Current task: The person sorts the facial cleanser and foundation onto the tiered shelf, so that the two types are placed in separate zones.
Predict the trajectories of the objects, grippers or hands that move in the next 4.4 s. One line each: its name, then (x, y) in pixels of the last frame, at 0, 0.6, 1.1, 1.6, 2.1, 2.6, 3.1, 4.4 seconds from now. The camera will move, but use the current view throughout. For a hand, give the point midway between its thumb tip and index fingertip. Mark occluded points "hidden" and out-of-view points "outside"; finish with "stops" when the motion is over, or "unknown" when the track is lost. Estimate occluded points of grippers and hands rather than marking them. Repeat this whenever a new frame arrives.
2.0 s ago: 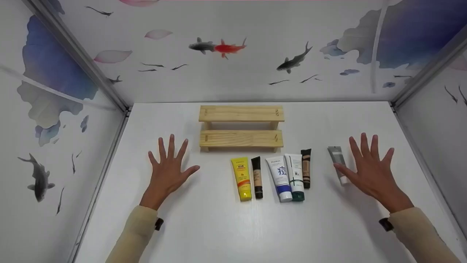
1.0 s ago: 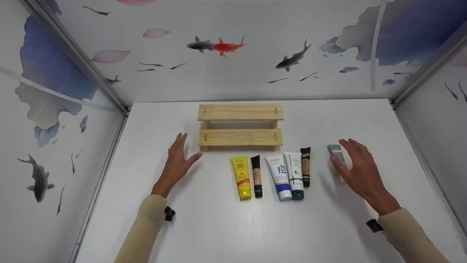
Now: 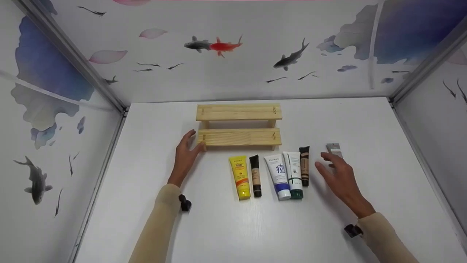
brown foundation tube with black cap: (304, 166) (304, 166) (304, 166) (304, 166) (305, 165) (304, 163) (307, 160) (303, 128)
right hand: (320, 159) (313, 161) (312, 161) (311, 161) (308, 161) (308, 162) (311, 159) (306, 132)

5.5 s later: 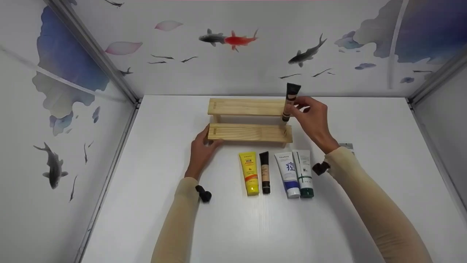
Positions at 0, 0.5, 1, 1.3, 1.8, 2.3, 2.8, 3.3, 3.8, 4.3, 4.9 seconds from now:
brown foundation tube with black cap: (290, 102) (276, 97) (263, 95) (255, 96) (243, 94) (231, 92) stops
right hand: (292, 106) (278, 100) (265, 99) (257, 99) (245, 98) (233, 96) (230, 96) (231, 97) (240, 100) (263, 104) (295, 108)

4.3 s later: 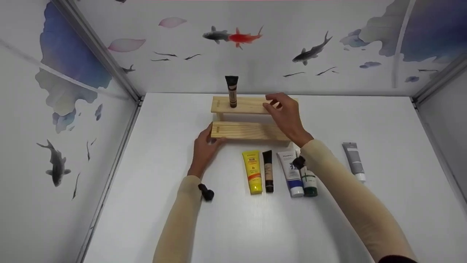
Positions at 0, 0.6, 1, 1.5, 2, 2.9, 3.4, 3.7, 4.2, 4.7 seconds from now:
right hand: (267, 102) (300, 107) (314, 111) (333, 127) (344, 141) (363, 154) (360, 157) (358, 158) (356, 158) (354, 159)

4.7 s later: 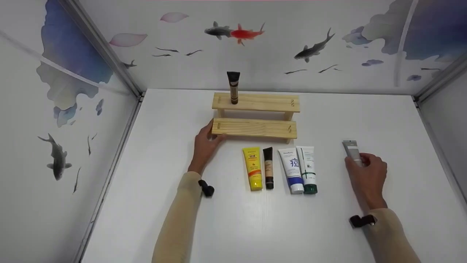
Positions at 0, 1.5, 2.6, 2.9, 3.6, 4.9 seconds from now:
gray tube with white cap: (354, 155) (342, 133) (312, 107) (301, 98) (279, 91) (248, 89)
right hand: (355, 157) (345, 131) (314, 109) (303, 101) (282, 92) (250, 91)

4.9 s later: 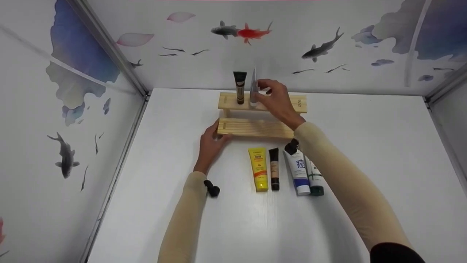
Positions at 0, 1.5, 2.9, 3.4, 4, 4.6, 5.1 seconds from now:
right hand: (256, 91) (299, 105) (313, 139) (303, 153) (290, 163) (280, 170) (276, 166)

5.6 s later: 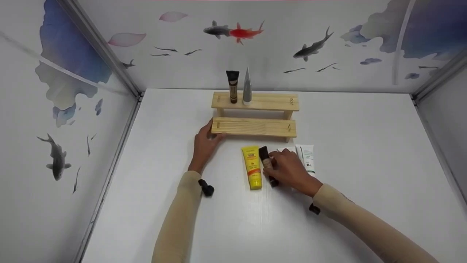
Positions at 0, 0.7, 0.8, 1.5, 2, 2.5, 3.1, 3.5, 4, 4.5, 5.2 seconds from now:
beige foundation tube with black cap: (268, 166) (268, 158) (270, 157) (284, 145) (289, 138) (293, 134) (295, 120) (295, 107) (290, 93) (276, 89) (264, 87)
right hand: (270, 163) (270, 158) (271, 157) (285, 147) (291, 140) (295, 136) (296, 122) (297, 109) (293, 96) (279, 92) (266, 89)

